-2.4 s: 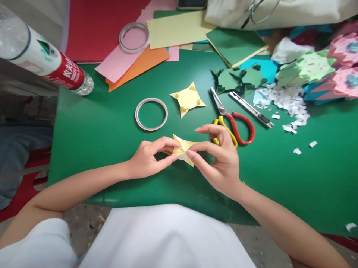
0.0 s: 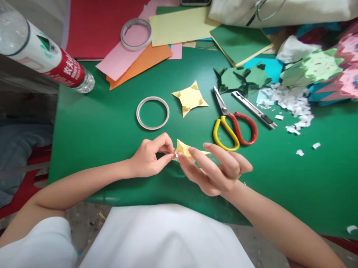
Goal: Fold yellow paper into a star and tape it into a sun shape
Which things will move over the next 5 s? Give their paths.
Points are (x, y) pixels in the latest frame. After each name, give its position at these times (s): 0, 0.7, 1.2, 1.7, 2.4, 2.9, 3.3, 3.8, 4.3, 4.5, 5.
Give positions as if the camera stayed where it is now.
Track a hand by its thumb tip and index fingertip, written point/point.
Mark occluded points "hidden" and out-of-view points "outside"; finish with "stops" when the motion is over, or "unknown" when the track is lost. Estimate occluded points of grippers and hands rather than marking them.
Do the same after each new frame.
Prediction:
yellow folded paper star: (186, 151) (184, 153) (183, 155) (180, 155) (184, 149) (179, 150) stops
white tape roll: (153, 113) (153, 113) (153, 113) (153, 113) (153, 113) (153, 110) (154, 113) (160, 113) (163, 116) (166, 117) (171, 119)
scissors with red and yellow handles: (228, 115) (228, 115) (228, 115) (228, 115) (228, 115) (228, 115) (229, 116) (237, 114) (220, 128) (213, 136) (208, 140)
left hand: (175, 155)/(169, 153) (174, 153)/(168, 149) (177, 154)/(170, 144) (174, 150)/(167, 144) (156, 133)/(155, 125) (153, 124)/(153, 126) (161, 135)/(156, 134) (161, 136)/(158, 113) (160, 137)/(162, 123) (159, 138)/(164, 129) (160, 141)/(170, 134)
right hand: (180, 153)/(183, 161) (190, 150)/(194, 144) (184, 152)/(187, 157) (187, 150)/(187, 149) (199, 136)/(199, 141) (217, 129)/(218, 120) (226, 133)/(233, 120) (232, 125)/(245, 117) (208, 130)/(225, 129) (202, 137)/(219, 137) (199, 142)/(216, 133)

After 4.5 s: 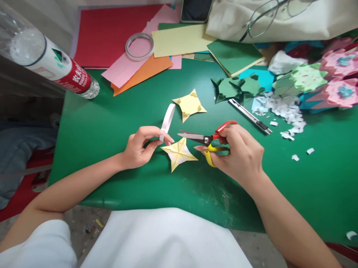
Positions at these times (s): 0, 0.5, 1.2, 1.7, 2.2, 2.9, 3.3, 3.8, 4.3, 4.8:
yellow folded paper star: (179, 153) (179, 153) (179, 153) (179, 153) (179, 153) (179, 153) (179, 153) (180, 154) (187, 173) (185, 177)
white tape roll: (167, 123) (172, 125) (173, 127) (172, 127) (173, 127) (148, 111) stops
scissors with red and yellow handles: (211, 141) (207, 144) (201, 147) (199, 149) (200, 148) (227, 121) (226, 121) (223, 120) stops
small white piece of tape: hidden hidden hidden hidden hidden (162, 124) (164, 125) (173, 132) (184, 149) (187, 156)
left hand: (160, 142)/(165, 133) (161, 145)/(171, 139) (163, 148)/(168, 153) (162, 146)/(166, 153) (161, 143)/(165, 151) (156, 127)/(160, 130) (159, 133)/(162, 132) (164, 145)/(172, 139) (168, 158)/(181, 155) (170, 162)/(184, 162)
right hand: (201, 141)/(217, 142) (198, 146)/(214, 138) (190, 148)/(214, 148) (196, 145)/(217, 154) (200, 143)/(218, 156) (221, 128)/(232, 124) (223, 129)/(231, 121) (220, 129)/(227, 121) (194, 151)/(191, 150) (191, 158)/(189, 163)

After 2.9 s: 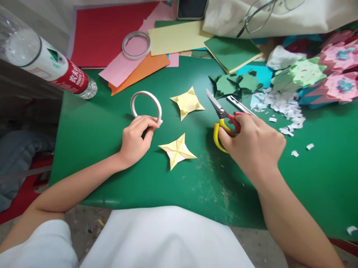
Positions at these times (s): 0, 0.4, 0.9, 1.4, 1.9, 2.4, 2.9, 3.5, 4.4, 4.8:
yellow folded paper star: (177, 151) (177, 151) (178, 152) (185, 171) (183, 174) (184, 148) (182, 154) (185, 151) (183, 145) (183, 145)
small white piece of tape: (160, 122) (162, 124) (171, 130) (182, 147) (185, 154) (202, 125) (192, 131) (195, 140) hidden hidden
left hand: (154, 126)/(158, 129) (157, 131)/(160, 130) (163, 144)/(170, 137) (167, 156)/(179, 153) (168, 160)/(182, 160) (166, 144)/(173, 139) (170, 155)/(180, 149) (175, 159)/(184, 147) (178, 157)/(180, 143) (177, 157)/(180, 142)
right hand: (219, 125)/(231, 121) (221, 127)/(229, 119) (218, 127)/(225, 119) (192, 149)/(189, 148) (189, 156)/(187, 161) (194, 145)/(201, 128) (190, 149)/(194, 135) (195, 141)/(196, 140) (178, 146)/(177, 149) (178, 147)/(177, 149)

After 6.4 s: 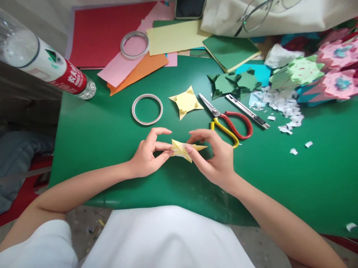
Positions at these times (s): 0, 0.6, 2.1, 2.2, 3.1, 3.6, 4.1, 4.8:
yellow folded paper star: (183, 150) (178, 155) (169, 153) (168, 155) (170, 150) (170, 152) stops
left hand: (173, 152)/(169, 134) (173, 153)/(170, 140) (175, 149)/(170, 144) (176, 151)/(168, 144) (175, 149)/(171, 139) stops
right hand: (186, 146)/(188, 136) (182, 150)/(179, 148) (182, 153)/(186, 161) (180, 154)/(183, 158) (181, 150)/(180, 149) (179, 151)/(177, 152) (180, 152)/(181, 156) (181, 154)/(182, 159)

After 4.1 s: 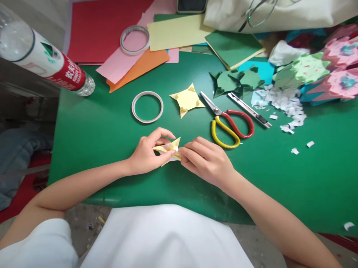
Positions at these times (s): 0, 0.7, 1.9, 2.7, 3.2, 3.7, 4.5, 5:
yellow folded paper star: (171, 151) (171, 152) (170, 152) (170, 152) (170, 150) (170, 149) (174, 158) (175, 156)
left hand: (173, 152)/(173, 139) (175, 153)/(173, 140) (176, 151)/(174, 139) (174, 152)/(173, 140) (172, 148)/(171, 138) (172, 148)/(167, 133) (177, 159)/(176, 142) (178, 152)/(174, 143)
right hand: (181, 151)/(182, 155) (181, 153)/(182, 158) (181, 153)/(185, 158) (182, 152)/(186, 159) (249, 110)/(242, 116) (286, 100)/(285, 104) (186, 153)/(191, 161) (183, 155)/(187, 158)

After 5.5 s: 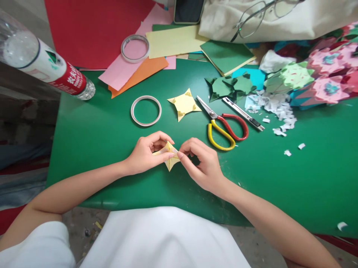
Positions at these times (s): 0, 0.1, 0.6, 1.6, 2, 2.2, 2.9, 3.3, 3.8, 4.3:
right hand: (179, 151)/(182, 158) (180, 151)/(181, 157) (179, 153)/(177, 152) (178, 155)/(177, 159) (179, 156)/(177, 158) (178, 157)/(177, 157) (181, 155)/(179, 157) (181, 152)/(181, 157) (242, 117)/(235, 117) (279, 102)/(274, 104)

